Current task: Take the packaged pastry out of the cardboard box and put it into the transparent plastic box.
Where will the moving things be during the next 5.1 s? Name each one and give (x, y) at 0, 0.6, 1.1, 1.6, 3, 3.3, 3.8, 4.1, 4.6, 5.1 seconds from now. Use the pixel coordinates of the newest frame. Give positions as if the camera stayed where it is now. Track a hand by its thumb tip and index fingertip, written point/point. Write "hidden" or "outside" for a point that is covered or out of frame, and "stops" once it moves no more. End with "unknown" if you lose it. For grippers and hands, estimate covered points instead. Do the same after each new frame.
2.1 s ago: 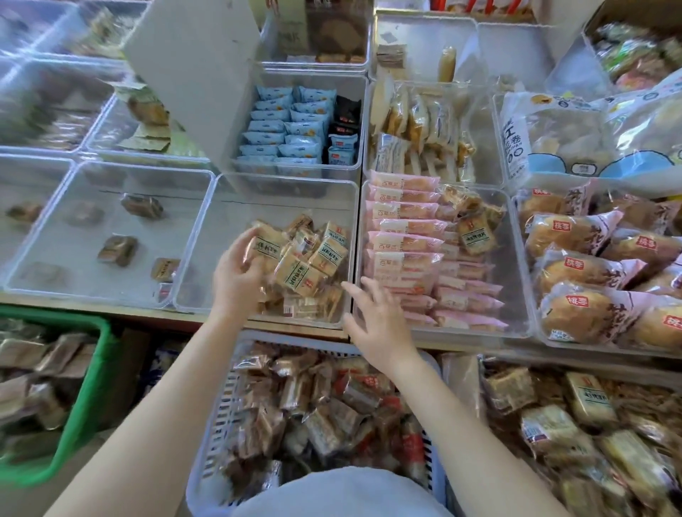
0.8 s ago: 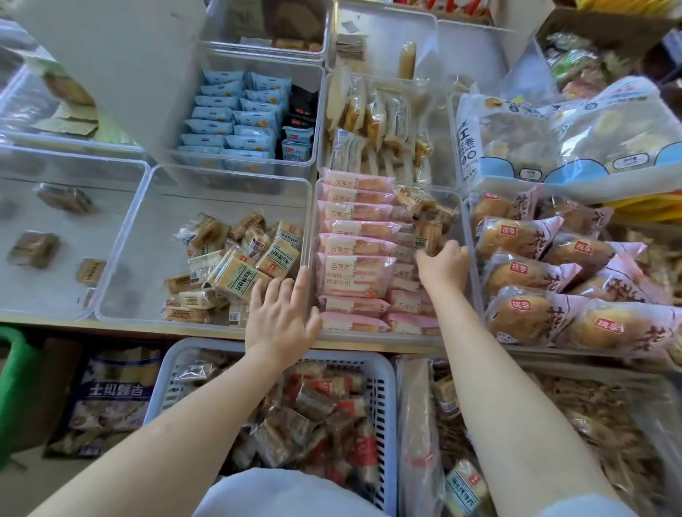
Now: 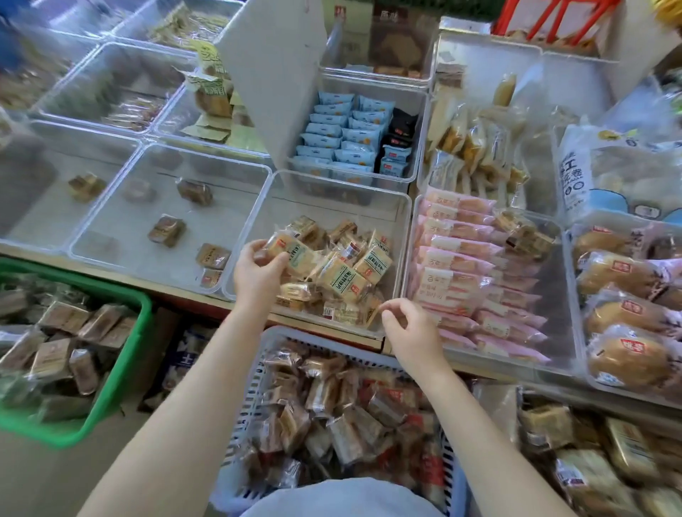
wrapped pastry with green label: (291, 254) (277, 264) stops
wrapped pastry with green label: (511, 224) (511, 224) (521, 226) (415, 259) (300, 222) stops
wrapped pastry with green label: (535, 244) (535, 244) (535, 244) (535, 244) (530, 242) (514, 205) (349, 275) (331, 257) (290, 236) (291, 238)
left hand: (284, 257)/(270, 245) (396, 273)/(403, 273) (420, 274)/(429, 274) (418, 257)/(412, 242) (409, 295)/(391, 263) (410, 294)/(394, 259) (350, 279)/(339, 238) (324, 260)/(321, 258) (284, 243)/(262, 231) (347, 382)/(347, 379)
right hand: (386, 310)/(378, 312) (516, 258)/(525, 241) (515, 227)/(518, 227) (439, 255)/(428, 254) (528, 253)/(545, 252) (517, 207)/(525, 208) (360, 259)/(350, 267) (363, 261)/(348, 285) (365, 300)/(367, 276) (401, 350)/(390, 352)

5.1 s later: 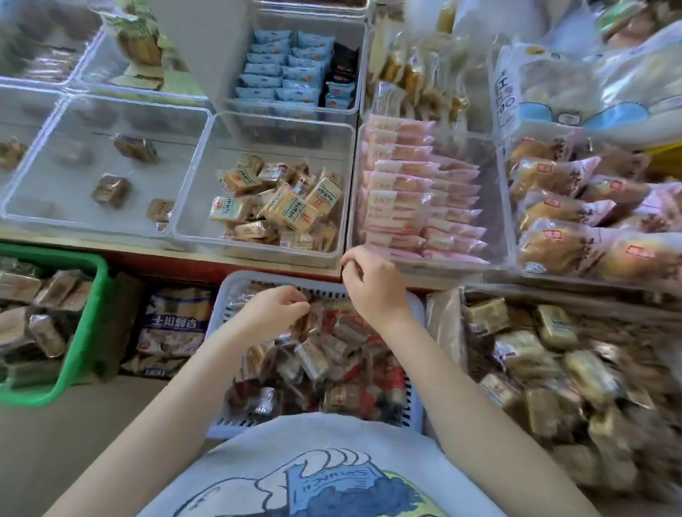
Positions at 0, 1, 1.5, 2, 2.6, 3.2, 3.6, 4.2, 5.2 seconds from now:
wrapped pastry with green label: (501, 390) (477, 331) (259, 245) (243, 225) stops
wrapped pastry with green label: hidden hidden (500, 406) (500, 406) (502, 391) (504, 373) (371, 309) (285, 232) (285, 241)
left hand: (308, 301)/(308, 301) (462, 328)/(453, 316) (256, 248)/(248, 227) (237, 244)/(239, 236) (389, 337)/(390, 329) (490, 398)/(483, 342) (375, 329)/(376, 291) (277, 235)/(282, 223) (431, 304)/(436, 308)
right hand: (352, 263)/(344, 267) (508, 315)/(466, 330) (320, 290)/(324, 248) (308, 303)/(304, 250) (477, 392)/(482, 374) (531, 369)/(495, 365) (400, 291)/(366, 316) (307, 300)/(317, 251) (486, 324)/(501, 302)

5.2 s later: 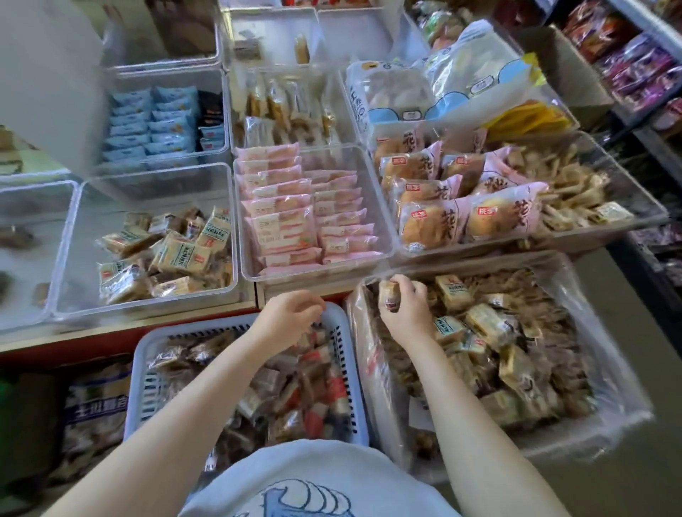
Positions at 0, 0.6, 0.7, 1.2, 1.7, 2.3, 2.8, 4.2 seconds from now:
wrapped pastry with green label: (390, 295) (218, 282) (172, 279) (123, 268) (103, 275) stops
wrapped pastry with green label: (448, 328) (448, 328) (448, 328) (448, 328) (448, 328) (408, 308) (198, 296) (147, 242)
left hand: (318, 304)/(326, 306) (207, 278)/(209, 256) (155, 281)/(156, 261) (141, 278)/(136, 267) (266, 314)/(273, 313) (318, 331)/(325, 321) (196, 309)/(183, 278) (309, 350)/(312, 343)
right hand: (384, 306)/(392, 283) (232, 291)/(236, 252) (208, 293)/(216, 250) (211, 319)/(203, 281) (345, 321)/(349, 300) (410, 307)/(418, 306) (246, 281)/(248, 279) (405, 380)/(423, 355)

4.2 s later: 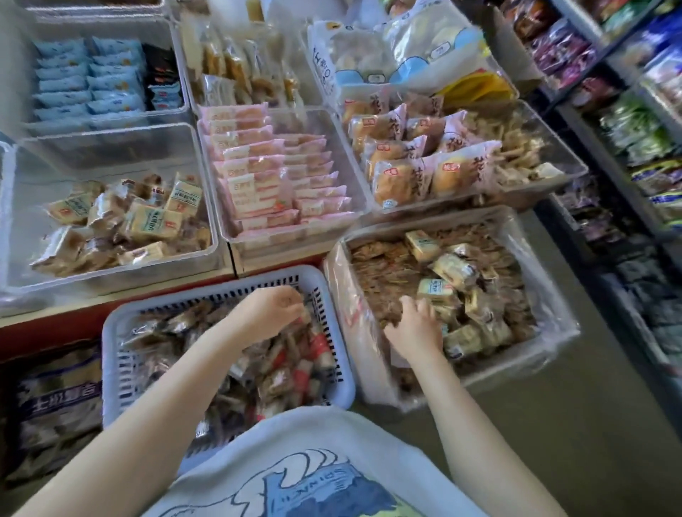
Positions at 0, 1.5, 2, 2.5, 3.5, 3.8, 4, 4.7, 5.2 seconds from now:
wrapped pastry with green label: hidden (129, 175) (153, 191) stops
wrapped pastry with green label: (436, 289) (436, 289) (436, 289) (435, 291) (279, 260) (179, 213) (190, 232) stops
wrapped pastry with green label: hidden hidden hidden hidden (416, 334) (416, 334) (416, 334) (407, 327) (303, 270)
left hand: (304, 302)/(303, 298) (145, 197)/(146, 179) (186, 222)/(189, 213) (320, 284)/(324, 284) (283, 272)/(274, 253) (183, 230)/(173, 197) (211, 250)/(203, 234) (345, 308)/(350, 308) (303, 277)/(300, 256)
right hand: (390, 325)/(404, 302) (218, 280)/(208, 239) (217, 269)/(210, 235) (411, 312)/(420, 286) (317, 251)/(307, 274) (271, 270)/(264, 284) (274, 272)/(267, 284) (399, 329)/(412, 320) (314, 245)/(289, 255)

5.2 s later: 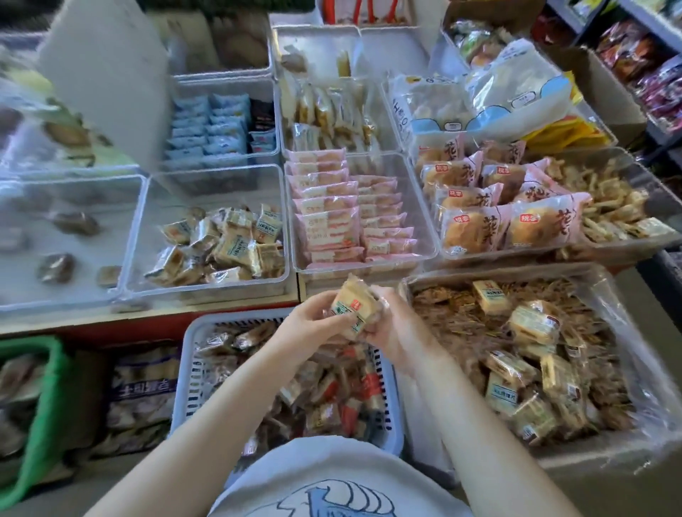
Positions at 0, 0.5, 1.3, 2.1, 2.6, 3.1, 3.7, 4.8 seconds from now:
wrapped pastry with green label: (356, 306) (219, 242) (233, 220) stops
wrapped pastry with green label: (502, 393) (502, 393) (495, 389) (379, 313) (268, 233) (262, 207) stops
wrapped pastry with green label: (511, 368) (511, 368) (511, 368) (511, 368) hidden hidden (496, 362) (215, 258)
left hand: (355, 315)/(355, 294) (191, 252)/(183, 238) (408, 359)/(408, 356) (378, 309)/(371, 302) (220, 272)/(204, 249) (225, 297)/(206, 263) (394, 351)/(396, 349) (210, 271)/(200, 251)
right hand: (370, 285)/(344, 291) (290, 295)/(282, 305) (472, 397)/(479, 386) (398, 313)/(393, 313) (265, 237)/(278, 228) (257, 237)/(251, 214) (502, 380)/(510, 359) (276, 280)/(278, 250)

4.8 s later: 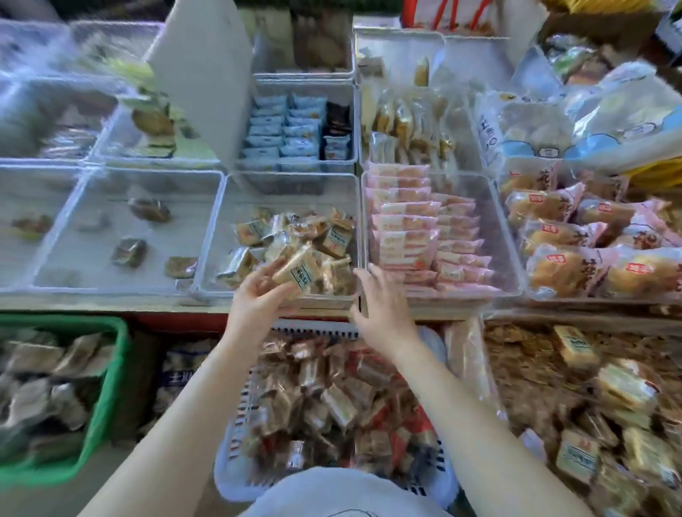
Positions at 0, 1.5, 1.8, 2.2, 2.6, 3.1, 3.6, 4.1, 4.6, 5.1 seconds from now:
wrapped pastry with green label: (298, 271) (279, 251) stops
wrapped pastry with green label: (578, 456) hidden (588, 452) (486, 358) (297, 280) (263, 214) (258, 210) stops
wrapped pastry with green label: hidden hidden hidden (592, 480) (592, 480) (592, 480) (592, 480) (586, 464) (517, 384) (331, 281)
left hand: (294, 285)/(285, 262) (496, 415)/(504, 421) (499, 408)/(508, 414) (503, 400)/(503, 349) (297, 280)/(290, 293) (275, 238)/(272, 222) (378, 335)/(382, 333) (519, 429)/(509, 426) (541, 387)/(522, 357) (319, 286)/(311, 274)
right hand: (354, 301)/(357, 268) (550, 461)/(573, 423) (558, 447)/(573, 434) (512, 342)/(512, 345) (344, 305)/(354, 276) (336, 314)/(346, 283) (399, 329)/(396, 332) (578, 478)/(606, 457) (559, 385)/(538, 389) (374, 309)/(384, 280)

